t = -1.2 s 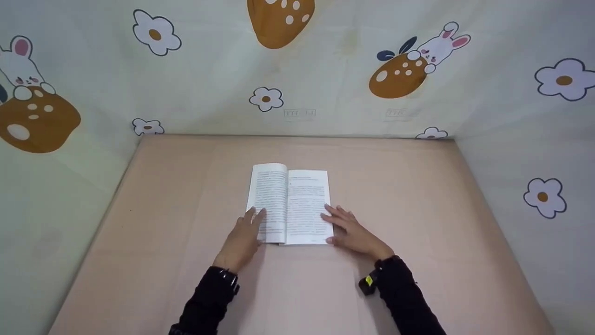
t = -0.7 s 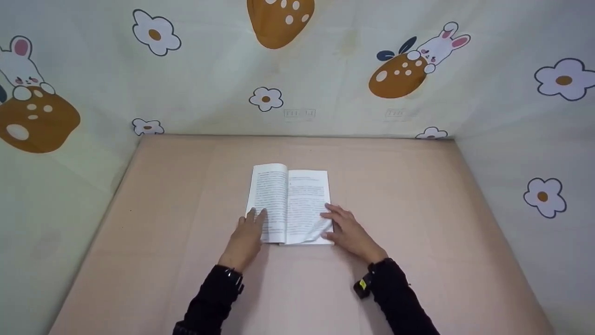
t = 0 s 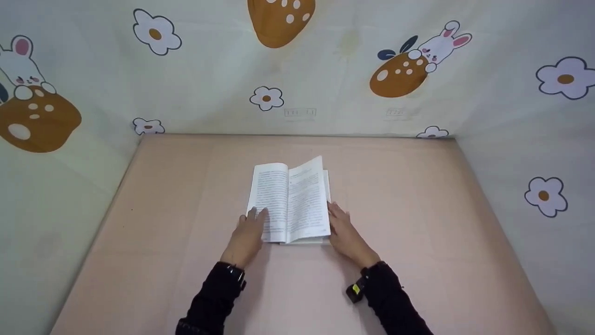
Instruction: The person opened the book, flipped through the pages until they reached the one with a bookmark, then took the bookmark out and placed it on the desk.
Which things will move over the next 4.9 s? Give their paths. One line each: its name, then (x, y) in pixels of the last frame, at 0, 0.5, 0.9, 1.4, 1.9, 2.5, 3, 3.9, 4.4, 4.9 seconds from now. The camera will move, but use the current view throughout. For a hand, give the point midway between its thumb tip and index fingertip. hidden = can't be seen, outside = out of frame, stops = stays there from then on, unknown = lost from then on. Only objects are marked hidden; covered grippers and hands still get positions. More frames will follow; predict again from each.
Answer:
orange and yellow bookmark: hidden (297, 202) (297, 202) (297, 202) (297, 202) (296, 201) (328, 199) (361, 203) stops
left hand: (257, 227) (259, 226) (256, 218) (259, 229) (262, 230) (258, 229) (255, 226) (254, 226) (255, 228) (259, 212)
right hand: (317, 220) (283, 240) (275, 247) (274, 250) (276, 246) (301, 217) (334, 220) (372, 225) (368, 227) (355, 218)

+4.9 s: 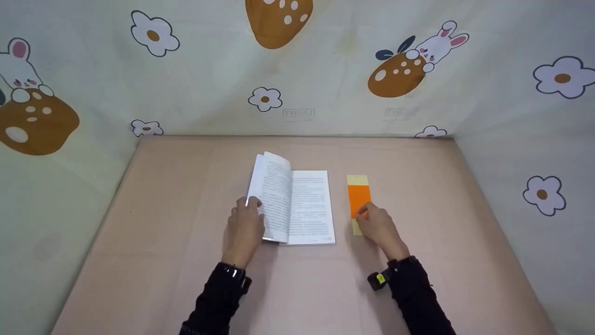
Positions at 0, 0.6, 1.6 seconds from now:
left hand: (258, 213) (309, 215) unknown
right hand: (354, 219) (314, 206) unknown

